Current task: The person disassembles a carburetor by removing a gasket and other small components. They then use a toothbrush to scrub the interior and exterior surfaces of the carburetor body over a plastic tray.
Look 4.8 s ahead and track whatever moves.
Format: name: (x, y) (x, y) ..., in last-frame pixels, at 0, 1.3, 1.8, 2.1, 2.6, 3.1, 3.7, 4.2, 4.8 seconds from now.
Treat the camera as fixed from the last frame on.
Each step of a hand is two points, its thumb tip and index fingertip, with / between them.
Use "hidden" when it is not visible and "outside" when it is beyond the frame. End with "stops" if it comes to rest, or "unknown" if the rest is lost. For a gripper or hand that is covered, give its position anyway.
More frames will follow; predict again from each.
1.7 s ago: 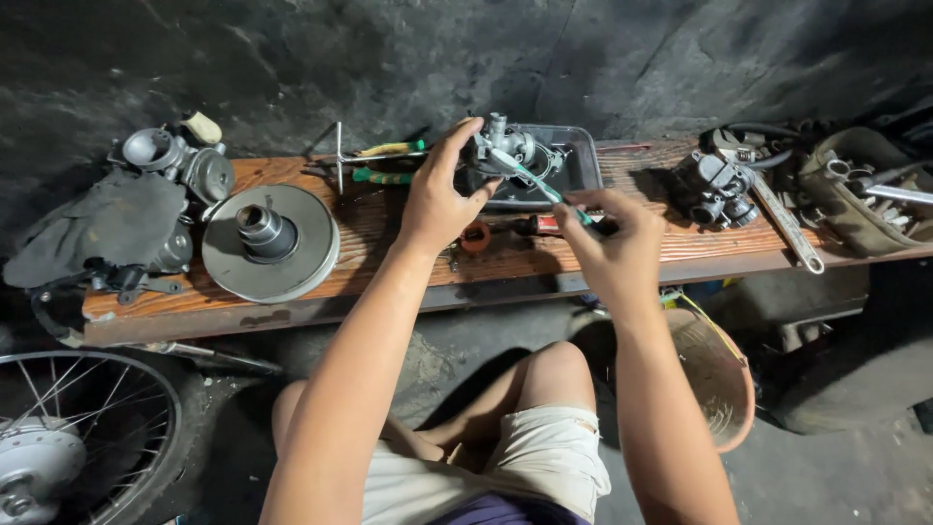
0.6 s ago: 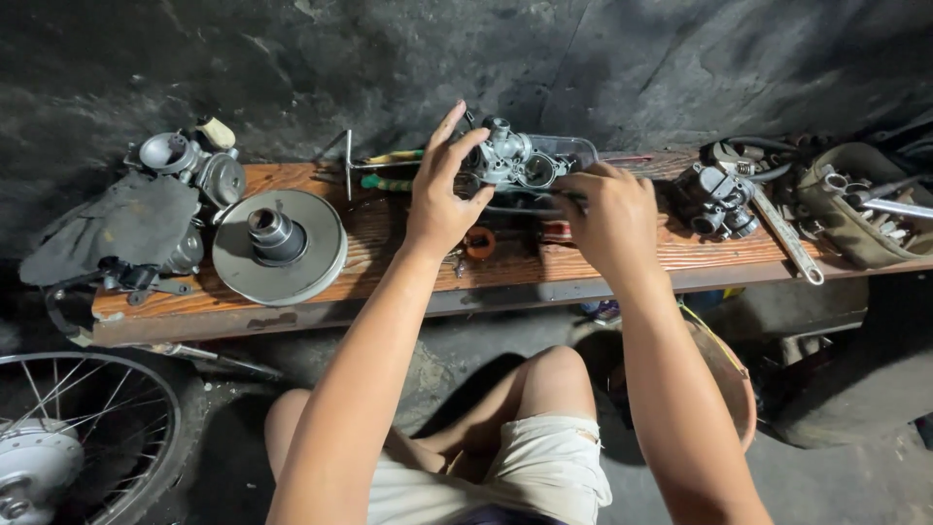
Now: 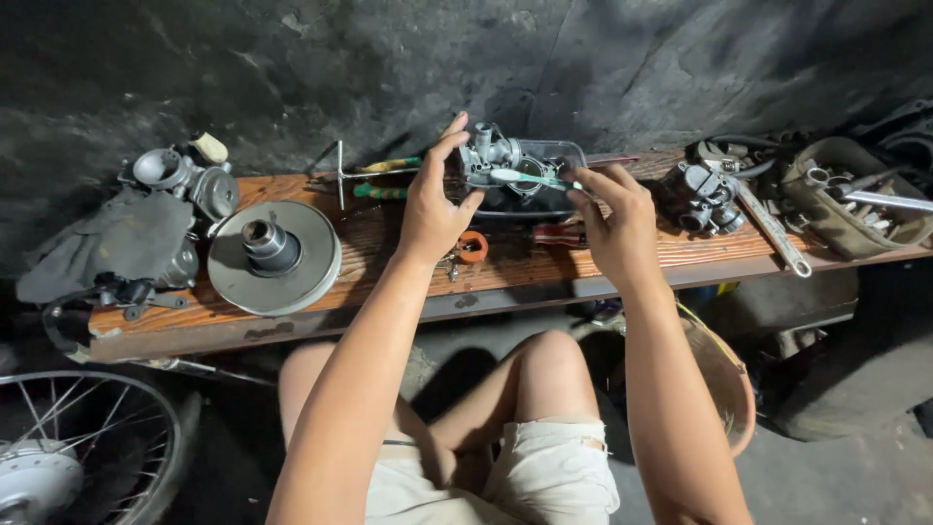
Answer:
green and white toothbrush: (554, 182) (567, 159) (559, 169) (594, 154) (555, 156) (565, 144) (553, 154) (553, 153) (567, 154)
left hand: (484, 187)/(470, 133) (486, 177)/(460, 126) (499, 175)/(497, 109) (500, 185)/(506, 109) (496, 189)/(510, 110) (508, 184)/(496, 126) (517, 181)/(503, 122) stops
right hand: (568, 190)/(561, 177) (586, 163)/(584, 151) (565, 182)/(560, 168) (599, 162)/(601, 145) (570, 162)/(568, 146) (574, 154)/(578, 140) (562, 160)/(561, 150) (562, 159)/(563, 149) (572, 159)/(574, 153)

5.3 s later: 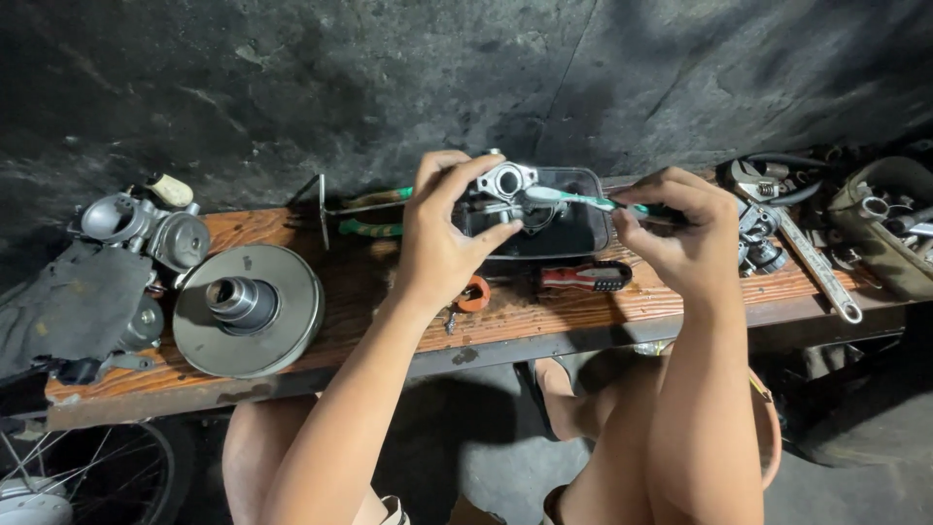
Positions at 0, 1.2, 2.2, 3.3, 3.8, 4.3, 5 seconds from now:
gray metal carburetor body: (497, 195) (493, 197) (497, 198) (515, 208) (509, 203) (505, 202) (495, 193)
green and white toothbrush: (602, 203) (579, 210) (608, 213) (580, 197) (574, 198) (565, 205) (598, 192)
left hand: (518, 225)/(498, 157) (504, 229)/(489, 161) (500, 230)/(501, 171) (506, 234)/(506, 191) (502, 229)/(490, 190) (499, 236)/(496, 149) (512, 221)/(491, 159)
right hand: (608, 210)/(615, 202) (580, 219)/(590, 205) (618, 218)/(622, 206) (592, 206)/(595, 196) (587, 205)/(590, 192) (580, 210)/(585, 199) (609, 213)/(609, 201)

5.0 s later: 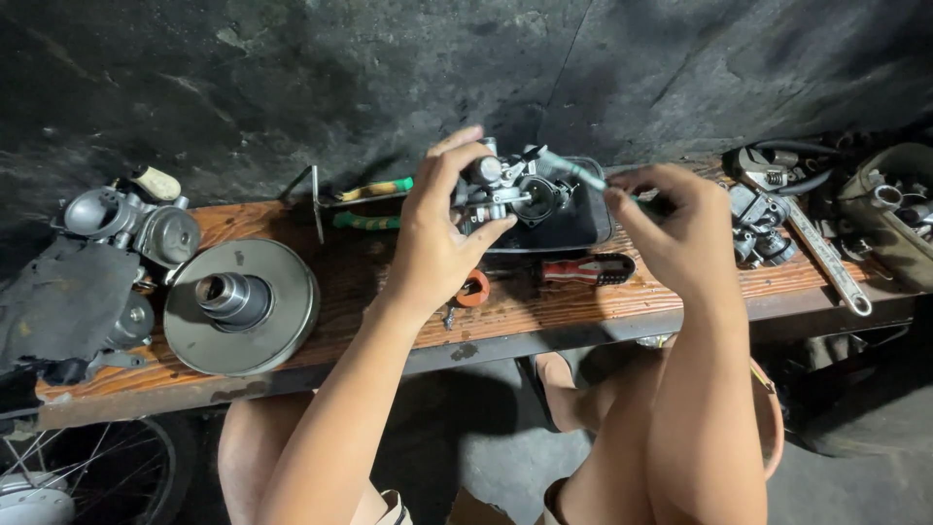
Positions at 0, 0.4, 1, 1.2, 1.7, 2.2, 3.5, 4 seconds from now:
green and white toothbrush: (601, 184) (555, 231) (577, 192) (578, 187) (583, 199) (584, 205) (569, 182) (582, 222)
left hand: (511, 215)/(489, 150) (518, 211)/(487, 156) (516, 227)/(487, 129) (512, 223)/(487, 129) (508, 226)/(485, 128) (500, 234)/(514, 154) (511, 225)/(517, 170) (507, 226)/(495, 144)
right hand: (612, 206)/(612, 193) (555, 245)/(552, 226) (584, 208)/(592, 192) (591, 197)/(595, 188) (592, 210)/(597, 197) (591, 213)/(598, 201) (576, 191)/(582, 178) (587, 236)/(587, 216)

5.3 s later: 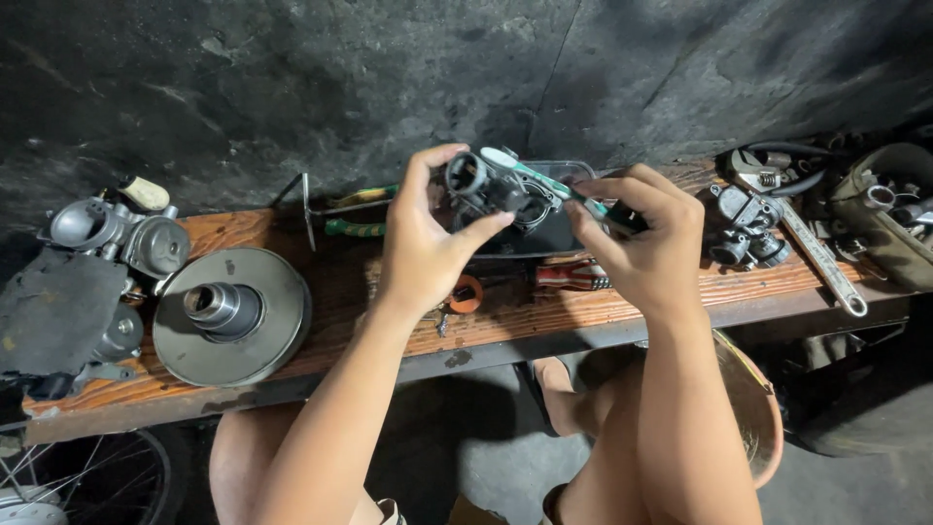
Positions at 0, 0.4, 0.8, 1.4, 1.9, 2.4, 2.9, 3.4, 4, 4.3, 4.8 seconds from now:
gray metal carburetor body: (487, 187) (495, 191) (488, 185) (494, 189) (495, 192) (468, 178) (465, 182) (473, 188) (476, 195) (476, 195) (464, 179)
green and white toothbrush: (561, 190) (591, 173) (552, 230) (565, 182) (567, 188) (575, 215) (598, 179) (577, 203) (564, 209) (559, 195) (615, 179)
left hand: (508, 216)/(462, 147) (510, 223)/(473, 148) (516, 224)/(468, 151) (512, 227)/(476, 149) (510, 222)/(483, 141) (498, 203)/(453, 144) (506, 212)/(442, 164) (508, 218)/(456, 162) (519, 224)/(474, 167) (514, 215)/(464, 165) (503, 201)/(446, 158)
right hand: (570, 202)/(578, 191) (598, 187)/(604, 178) (549, 241)/(550, 230) (579, 198)/(577, 183) (575, 202)/(578, 190) (582, 224)/(576, 210) (606, 194)/(604, 183) (590, 213)/(593, 202) (575, 218)/(579, 205) (570, 208)/(577, 194) (629, 191)/(627, 174)

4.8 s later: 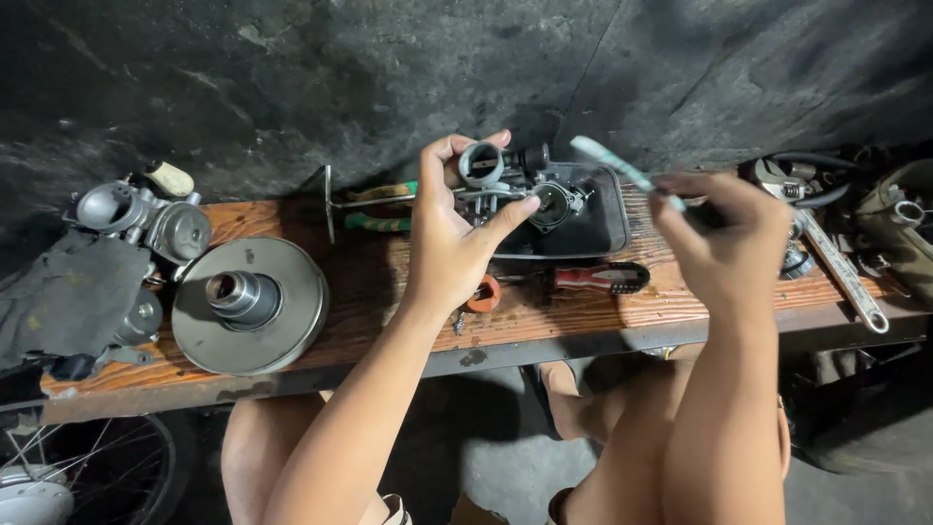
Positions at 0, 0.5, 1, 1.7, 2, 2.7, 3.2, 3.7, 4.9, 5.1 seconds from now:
gray metal carburetor body: (496, 178) (501, 194) (518, 199) (534, 201) (535, 202) (523, 195) (529, 190) (525, 186) (515, 184) (514, 186)
green and white toothbrush: (644, 184) (591, 217) (600, 212) (616, 210) (613, 207) (635, 213) (610, 231) (634, 238) (612, 197) (600, 202)
left hand: (534, 202)/(478, 156) (525, 214)/(494, 152) (532, 212)/(519, 177) (550, 219)/(539, 173) (549, 217)/(540, 166) (545, 212)/(532, 170) (538, 211)/(530, 176) (546, 202)/(533, 180) (497, 186)/(501, 151) (501, 187)/(500, 153)
right hand: (659, 197)/(657, 179) (600, 236)/(593, 215) (604, 221)/(610, 207) (622, 219)/(629, 204) (624, 220)/(630, 207) (646, 223)/(652, 209) (620, 241)/(626, 228) (648, 249)/(648, 238) (624, 213)/(626, 205) (605, 215)/(614, 202)

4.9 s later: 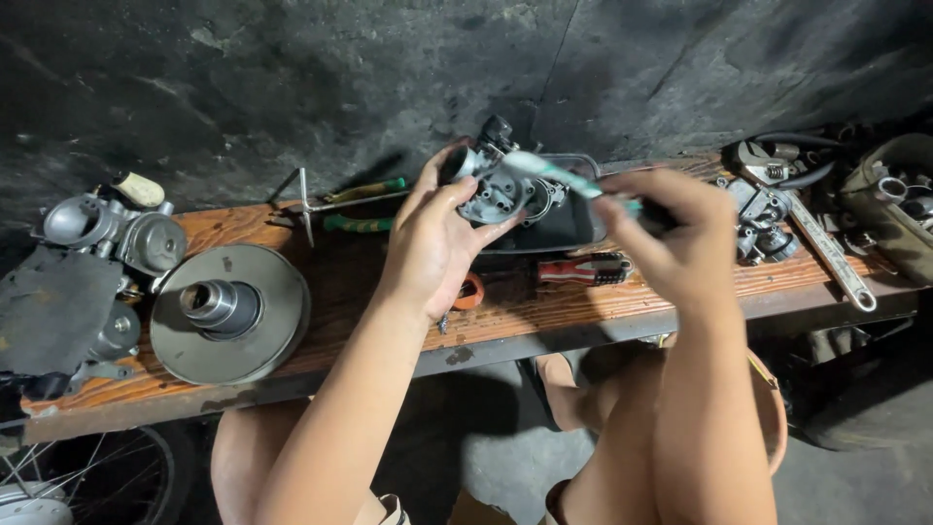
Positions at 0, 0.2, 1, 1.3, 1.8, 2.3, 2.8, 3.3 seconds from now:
gray metal carburetor body: (488, 178) (488, 180) (490, 164) (488, 163) (495, 166) (494, 160) stops
green and white toothbrush: (588, 187) (576, 192) (580, 197) (575, 199) (554, 226) (586, 210) (580, 205) (583, 212)
left hand: (470, 181)/(473, 144) (474, 182)/(474, 146) (477, 172)/(467, 141) (478, 166)/(463, 137) (504, 179)/(476, 142) (484, 162)/(460, 155) (475, 159)/(453, 168) (503, 182)/(467, 165)
right hand: (600, 203)/(602, 194) (581, 205)/(590, 191) (589, 209)/(594, 195) (584, 208)/(585, 198) (556, 242)/(555, 228) (593, 226)/(596, 209) (585, 217)/(589, 206) (590, 222)/(596, 212)

